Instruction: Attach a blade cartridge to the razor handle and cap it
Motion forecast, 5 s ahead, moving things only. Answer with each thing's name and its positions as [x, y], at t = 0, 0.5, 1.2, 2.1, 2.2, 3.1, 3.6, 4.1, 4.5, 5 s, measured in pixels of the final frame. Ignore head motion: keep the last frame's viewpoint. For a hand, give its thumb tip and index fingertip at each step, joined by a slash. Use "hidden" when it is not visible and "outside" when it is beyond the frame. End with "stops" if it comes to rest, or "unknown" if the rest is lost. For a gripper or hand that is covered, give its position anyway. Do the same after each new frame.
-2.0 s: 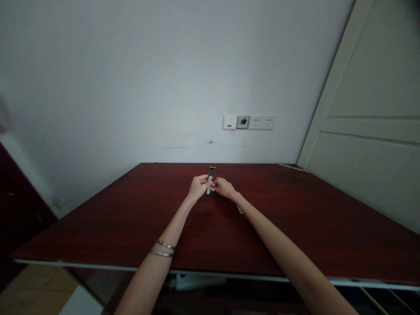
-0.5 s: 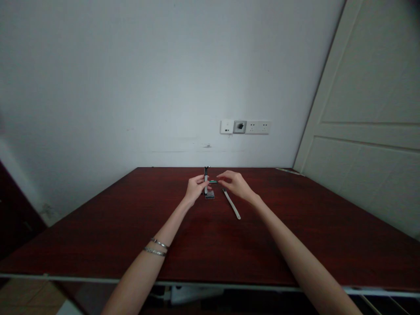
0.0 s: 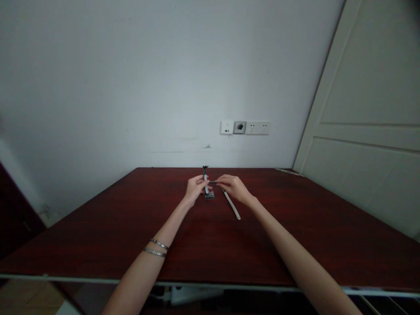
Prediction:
silver and black razor handle: [206, 180] [207, 183] [213, 187] [215, 188] [215, 188] [215, 191] [214, 191] [211, 189] [208, 182] [216, 182]
dark blade cartridge with green strip: [214, 182] [220, 176] [219, 175] [218, 175] [218, 175] [215, 177] [215, 177] [213, 175] [207, 168] [214, 170]
left hand: [211, 180]/[209, 177] [214, 187]/[210, 183] [220, 195]/[217, 193] [222, 194]/[219, 191] [222, 195]/[218, 191] [222, 195]/[219, 197] [223, 193]/[220, 198] [218, 190]/[217, 192] [213, 177]/[215, 180] [213, 178]/[215, 187]
right hand: [218, 184]/[213, 184] [223, 176]/[221, 175] [222, 175]/[220, 174] [221, 176]/[217, 176] [220, 176]/[217, 176] [220, 177]/[217, 180] [219, 178]/[217, 181] [222, 174]/[219, 173] [214, 190]/[217, 197] [215, 188]/[219, 197]

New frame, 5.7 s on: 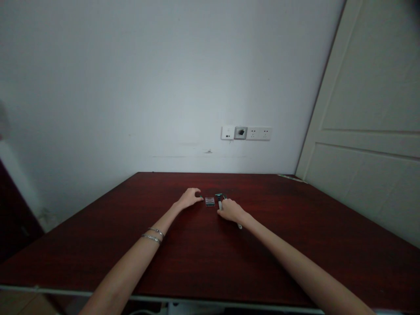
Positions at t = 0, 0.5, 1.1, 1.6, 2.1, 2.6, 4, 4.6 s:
small green and black blade cartridge: [201, 197] [202, 196] [201, 196] [215, 192] [216, 193] [215, 194] [213, 194] [211, 191]
left hand: [203, 199]/[202, 193] [204, 200]/[204, 194] [203, 199]/[204, 192] [216, 197]/[217, 185] [216, 198]/[217, 188] [215, 200]/[218, 183] [210, 195]/[213, 194] [207, 193]/[207, 192]
right hand: [219, 211]/[222, 210] [219, 209]/[222, 208] [220, 200]/[224, 203] [219, 190]/[217, 191] [217, 190]/[217, 193] [217, 191]/[216, 193] [213, 194]/[212, 194] [215, 194]/[214, 191]

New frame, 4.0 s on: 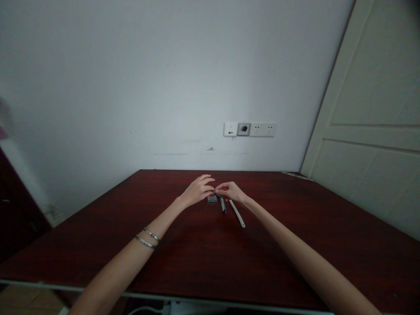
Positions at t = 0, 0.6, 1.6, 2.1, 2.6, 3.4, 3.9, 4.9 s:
clear blade cartridge case: [212, 199] [212, 199] [213, 200] [214, 200] [213, 199] [229, 190] [274, 197] [273, 198]
left hand: [212, 193]/[215, 191] [209, 190]/[209, 189] [212, 205]/[213, 192] [213, 204]/[215, 194] [211, 200]/[211, 189] [202, 187]/[203, 187] [213, 191]/[212, 194] [212, 188]/[211, 192]
right hand: [215, 191]/[214, 192] [218, 192]/[217, 189] [218, 198]/[217, 197] [217, 199]/[216, 199] [217, 200]/[214, 193] [232, 194]/[226, 185] [279, 202]/[270, 192] [223, 200]/[229, 201]

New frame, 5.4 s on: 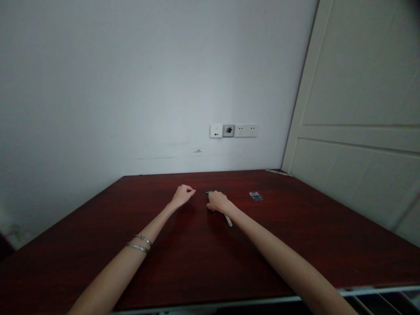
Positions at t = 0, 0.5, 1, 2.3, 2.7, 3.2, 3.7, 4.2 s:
silver and black razor handle: [211, 200] [212, 200] [268, 188] [267, 199] stops
dark blade cartridge with green strip: [209, 192] [211, 192] [262, 181] [259, 190] stops
white toothbrush with dark bristles: [228, 219] [228, 219] [228, 219] [228, 219] [220, 210] [238, 198] [278, 200] [276, 202]
left hand: [195, 190]/[194, 195] [197, 192]/[197, 196] [209, 199]/[206, 205] [203, 198]/[200, 205] [199, 196]/[198, 203] [196, 196]/[195, 203] stops
right hand: [209, 206]/[209, 201] [210, 205]/[211, 202] [269, 193]/[272, 195] [226, 206]/[234, 208] [221, 211]/[224, 211] [239, 199]/[243, 204] [277, 201]/[283, 207] [270, 196]/[278, 202]

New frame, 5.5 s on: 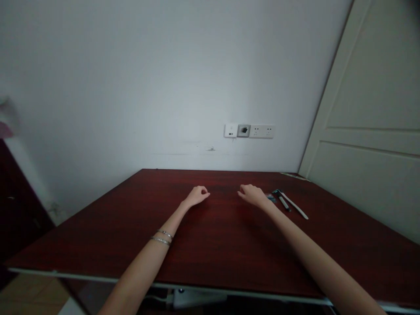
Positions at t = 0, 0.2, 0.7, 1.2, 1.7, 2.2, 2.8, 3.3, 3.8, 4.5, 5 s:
clear blade cartridge case: [271, 198] [271, 198] [271, 198] [271, 198] [271, 198] [271, 198] [271, 198] [272, 196] [271, 196] [235, 199] [225, 202]
left hand: [210, 194]/[208, 195] [208, 198]/[207, 195] [211, 201]/[211, 195] [211, 200]/[211, 195] [209, 200]/[211, 196] [210, 199]/[209, 192] [254, 198]/[250, 187] [277, 204]/[272, 192] [274, 202]/[270, 190] [234, 204]/[234, 191] [225, 206]/[226, 194]
right hand: [239, 192]/[242, 192] [222, 196]/[225, 195] [220, 199]/[221, 193] [221, 199]/[221, 195] [222, 199]/[220, 197] [250, 183]/[246, 181] [294, 200]/[294, 201] [295, 201]/[296, 203] [295, 198]/[297, 200] [283, 198]/[287, 200] [280, 201]/[286, 202]

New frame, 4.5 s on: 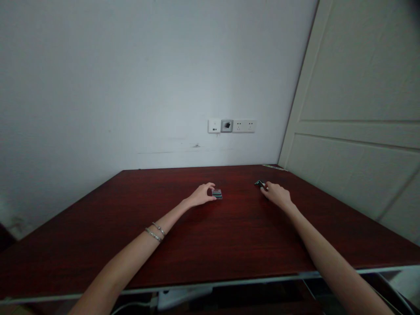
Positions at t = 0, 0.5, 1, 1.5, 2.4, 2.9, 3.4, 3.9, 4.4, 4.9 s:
silver and black razor handle: [263, 187] [262, 188] [261, 189] [246, 181] [208, 173] [188, 187] [190, 199] stops
dark blade cartridge with green strip: [257, 183] [257, 183] [256, 183] [240, 171] [204, 162] [188, 177] [191, 189] stops
clear blade cartridge case: [217, 194] [208, 197] stops
white toothbrush with dark bristles: [271, 195] [271, 195] [271, 195] [271, 195] [271, 195] [270, 194] [270, 194] [270, 194] [268, 194] [235, 193]
left hand: [216, 199]/[216, 186] [207, 202]/[208, 190] [204, 205]/[206, 192] [203, 191]/[203, 185] [210, 168]/[209, 175] [191, 185]/[188, 188] [193, 196]/[188, 198] [195, 197]/[186, 198] [195, 192]/[186, 198] [192, 185]/[187, 193]
right hand: [261, 189]/[266, 190] [259, 192]/[265, 193] [261, 193]/[265, 195] [245, 184]/[246, 184] [208, 178]/[210, 178] [245, 172]/[247, 174] [265, 192]/[268, 192] [267, 194]/[270, 196] [267, 194]/[270, 196] [235, 194]/[236, 195]

